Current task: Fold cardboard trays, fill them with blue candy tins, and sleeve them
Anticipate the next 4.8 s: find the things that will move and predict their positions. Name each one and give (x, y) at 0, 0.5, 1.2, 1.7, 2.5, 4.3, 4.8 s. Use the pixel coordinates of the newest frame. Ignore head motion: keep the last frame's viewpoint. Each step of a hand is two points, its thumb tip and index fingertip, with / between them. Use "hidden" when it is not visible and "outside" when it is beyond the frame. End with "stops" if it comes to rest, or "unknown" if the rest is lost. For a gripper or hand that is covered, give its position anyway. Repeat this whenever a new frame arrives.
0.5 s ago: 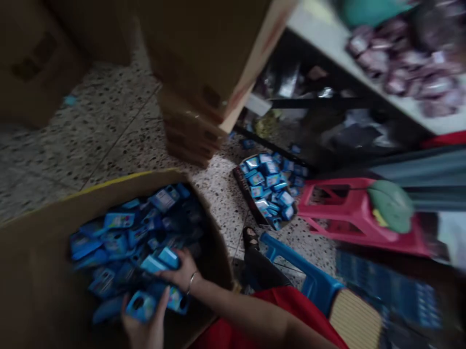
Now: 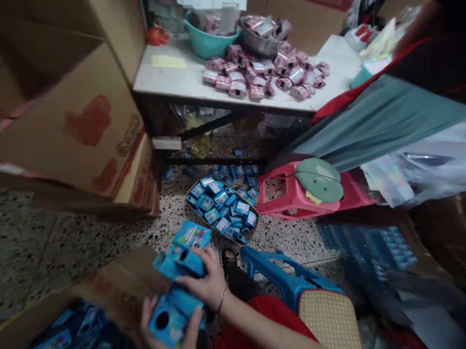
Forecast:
handful of blue candy tins: (192, 286) (237, 209) hidden hidden hidden hidden hidden
blue candy tin: hidden (244, 168) (244, 168) (244, 168) (244, 168) (234, 176) hidden

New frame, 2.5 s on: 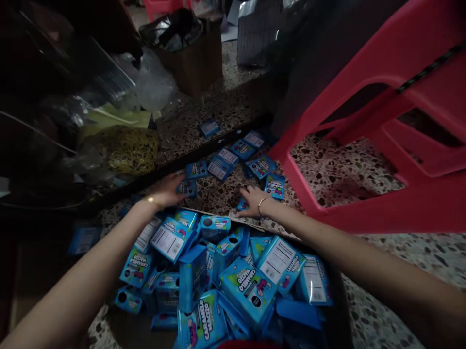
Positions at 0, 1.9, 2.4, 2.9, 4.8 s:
blue candy tin: (219, 169) (215, 182) hidden hidden hidden
blue candy tin: (197, 170) (197, 170) (197, 170) (197, 170) (242, 195)
left hand: (188, 196)/(186, 180) (109, 267)/(118, 248) unknown
right hand: (239, 215)/(240, 189) (216, 181)/(215, 163) (227, 207)/(224, 187) (264, 197)/(267, 166) (255, 188)/(268, 167)

